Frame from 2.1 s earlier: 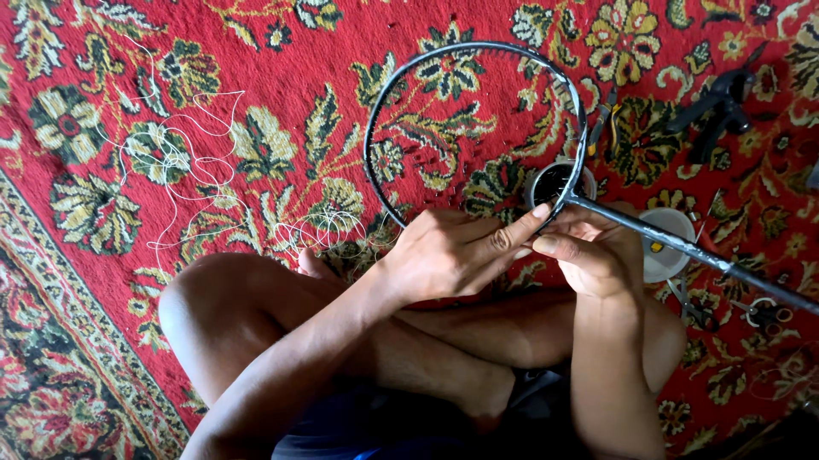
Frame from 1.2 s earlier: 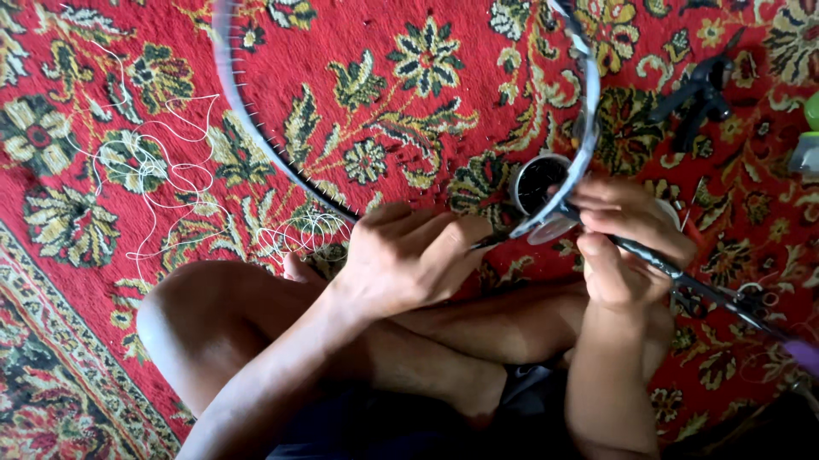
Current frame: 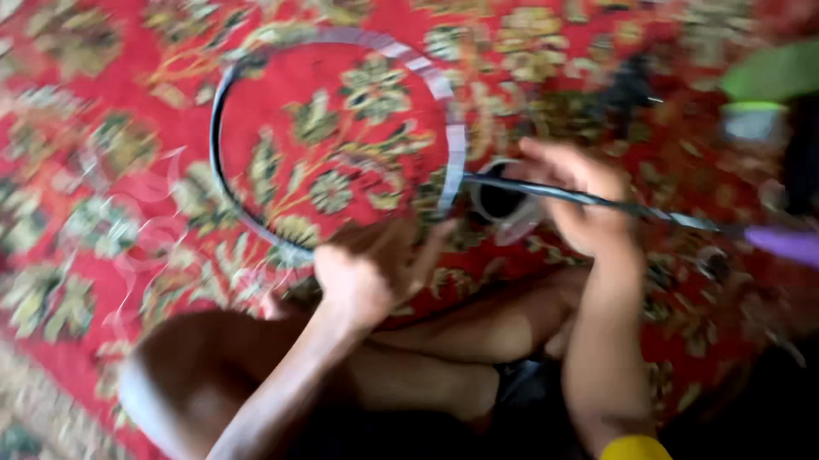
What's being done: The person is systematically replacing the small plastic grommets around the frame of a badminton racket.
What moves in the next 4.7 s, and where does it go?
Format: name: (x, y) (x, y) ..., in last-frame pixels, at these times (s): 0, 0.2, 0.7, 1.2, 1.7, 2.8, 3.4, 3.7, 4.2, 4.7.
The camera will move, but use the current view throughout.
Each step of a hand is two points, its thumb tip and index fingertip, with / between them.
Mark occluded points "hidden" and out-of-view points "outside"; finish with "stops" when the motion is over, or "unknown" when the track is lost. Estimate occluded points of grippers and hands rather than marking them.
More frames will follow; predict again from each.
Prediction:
black badminton racket with purple grip: (463, 176) (461, 176) (433, 134) (439, 147) (442, 140) (440, 116) (429, 113) (439, 116) (441, 113) (447, 119)
black spring-loaded grommet pliers: (627, 89) (622, 88) (707, 99) (543, 196) (688, 244) (579, 95) stops
left hand: (446, 231)/(409, 250) (450, 232)/(431, 246) (415, 232)/(425, 241) (427, 231)/(418, 250) (424, 218)/(427, 229) (438, 216)/(443, 196) (428, 209)/(403, 163) (431, 210)/(409, 160) (437, 214)/(424, 162) (450, 219)/(437, 162)
right hand: (533, 176)/(522, 145) (613, 116)/(635, 106) (698, 134)/(643, 135) (520, 239)/(520, 232) (551, 193)/(547, 190) (500, 198)/(496, 193) (497, 189)/(498, 183) (508, 184)/(513, 177) (523, 175)/(520, 175) (481, 210)/(477, 195)

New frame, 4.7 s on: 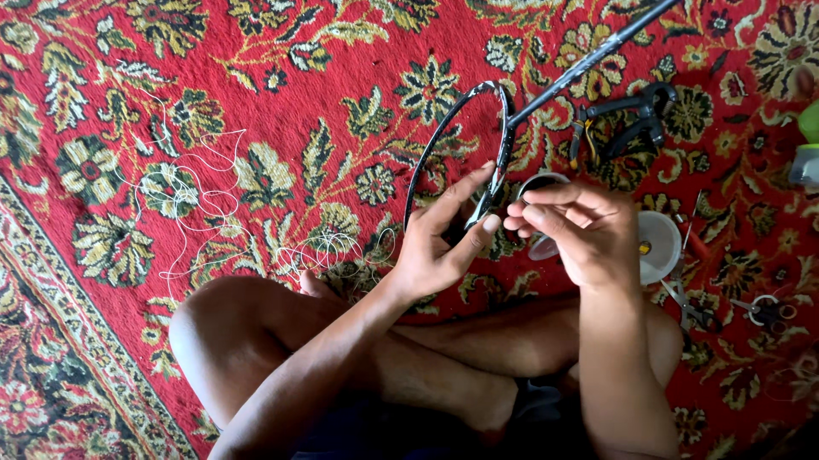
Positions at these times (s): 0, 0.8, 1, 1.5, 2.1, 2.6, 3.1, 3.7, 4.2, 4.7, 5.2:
black badminton racket with purple grip: (511, 121) (533, 134) (539, 140) (546, 147) (587, 130) (596, 138) (607, 121) (589, 114) (572, 107) (585, 100) (593, 101)
left hand: (498, 218)/(494, 162) (511, 231)/(514, 175) (501, 233)/(507, 189) (510, 237)/(521, 197) (479, 222)/(495, 196) (468, 208)/(470, 191) (467, 226)/(475, 204) (481, 234)/(490, 201) (471, 220)/(477, 189) (469, 211)/(475, 181) (476, 223)/(481, 192)
right hand: (528, 216)/(527, 200) (511, 216)/(514, 199) (514, 218)/(522, 190) (518, 218)/(523, 202) (553, 196)/(552, 177) (592, 170)/(582, 159) (658, 149)/(638, 133) (641, 142)/(615, 118) (533, 216)/(538, 206) (553, 199)/(560, 199) (555, 229)/(559, 217)

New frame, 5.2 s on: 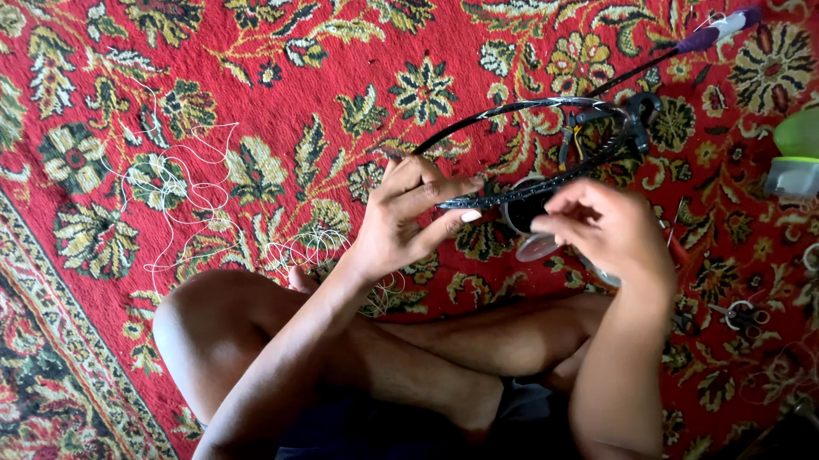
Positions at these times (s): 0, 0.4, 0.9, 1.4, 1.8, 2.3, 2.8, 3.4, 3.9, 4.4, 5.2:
black badminton racket with purple grip: (585, 100) (585, 102) (579, 101) (580, 105) (580, 108) (574, 107) (577, 105) (567, 103) (642, 37) (648, 50) (664, 48)
left hand: (469, 216)/(476, 185) (472, 225)/(485, 197) (474, 229)/(488, 203) (480, 242)/(495, 218) (480, 246)/(460, 229) (470, 248)/(449, 231) (467, 242)/(447, 232) (454, 174)/(459, 149) (525, 178)/(549, 155) (540, 218)/(547, 194) (542, 223)/(568, 205)
right hand: (546, 227)/(550, 215) (547, 233)/(542, 235) (509, 235)/(520, 229) (499, 242)/(518, 224) (483, 251)/(504, 236) (489, 242)/(497, 235) (484, 233)/(492, 229) (517, 215)/(519, 205) (547, 201)/(549, 194) (602, 232)/(603, 229) (570, 233)/(634, 207)

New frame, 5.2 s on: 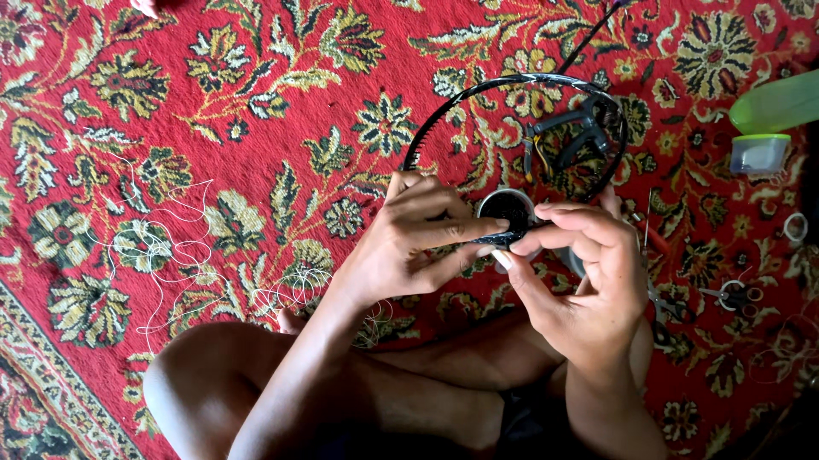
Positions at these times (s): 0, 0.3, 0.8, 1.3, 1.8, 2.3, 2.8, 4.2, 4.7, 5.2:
black badminton racket with purple grip: (557, 78) (561, 81) (546, 78) (542, 76) (543, 78) (569, 88) (574, 84) (582, 84) (582, 52) (559, 68)
left hand: (484, 248)/(503, 229) (488, 251)/(508, 232) (461, 246)/(459, 230) (463, 248)/(455, 230) (464, 245)/(473, 225) (505, 259)/(523, 237) (519, 259)/(532, 235) (508, 247)/(522, 233) (402, 185)/(408, 170) (424, 194)/(440, 174)
right hand: (510, 255)/(559, 224) (508, 254)/(553, 224) (478, 243)/(493, 221) (479, 239)/(484, 224) (490, 238)/(490, 212) (509, 251)/(537, 212) (522, 250)/(548, 215) (524, 238)/(520, 232) (737, 183)/(750, 168) (731, 163)/(763, 165)

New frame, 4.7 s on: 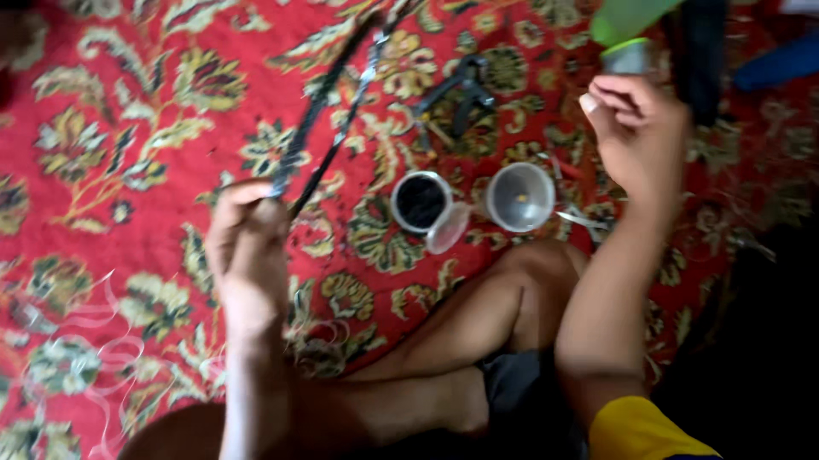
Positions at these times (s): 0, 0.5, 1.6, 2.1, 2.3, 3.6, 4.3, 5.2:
black badminton racket with purple grip: (388, 28) (370, 50) (191, 139) (226, 97) (271, 62) (269, 53) (289, 55) (309, 53)
small translucent purple container: hidden hidden (386, 158) (392, 143) (393, 145) (407, 142) stops
round lime green lid: hidden hidden (396, 144) (400, 128) (404, 133) hidden (452, 137) (452, 137)
left hand: (274, 211)/(272, 196) (301, 211)/(306, 188) (246, 266)/(180, 291) (227, 253)/(178, 272) (195, 242)/(136, 274) (299, 214)/(270, 216) (326, 233)/(321, 203) (349, 231)/(349, 210)
right hand: (589, 99)/(595, 81) (605, 76)/(632, 68) (380, 171)/(394, 136) (392, 161)/(413, 146) (383, 159)/(406, 114) (406, 145)/(412, 116) (453, 142)/(449, 137) (369, 242)/(402, 218)

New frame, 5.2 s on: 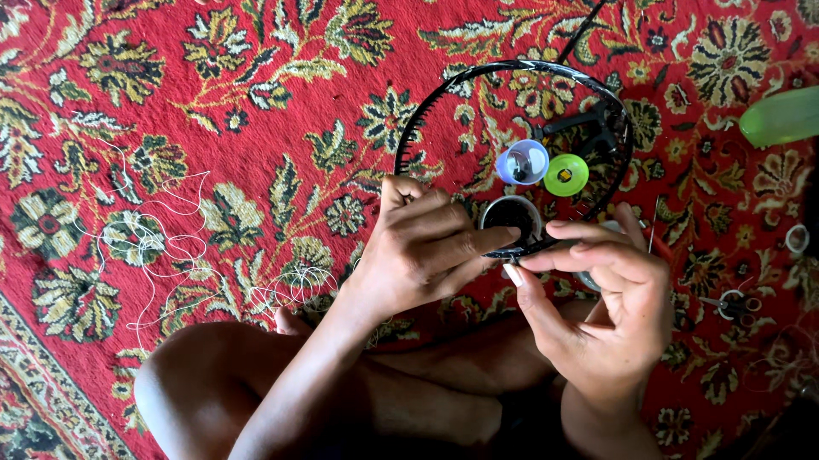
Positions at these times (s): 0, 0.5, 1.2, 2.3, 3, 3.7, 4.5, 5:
black badminton racket with purple grip: (558, 65) (557, 68) (553, 69) (620, 68) (646, 86) (621, 68) (566, 44) (491, 63)
thin metal awl: (653, 227) (653, 227) (653, 227) (653, 227) (653, 227) (653, 227) (653, 227) (679, 251)
left hand: (502, 250)/(513, 230) (504, 268)/(512, 242) (497, 271)/(507, 246) (503, 255)/(519, 232) (486, 256)/(507, 227) (486, 244)/(502, 232) (425, 198)/(411, 166) (483, 261)/(461, 232)
right hand: (515, 268)/(582, 265) (507, 269)/(528, 246) (503, 271)/(512, 265) (533, 253)/(515, 244) (550, 265)/(526, 254) (579, 248)/(563, 243) (645, 259)/(661, 259) (677, 291)/(649, 291)

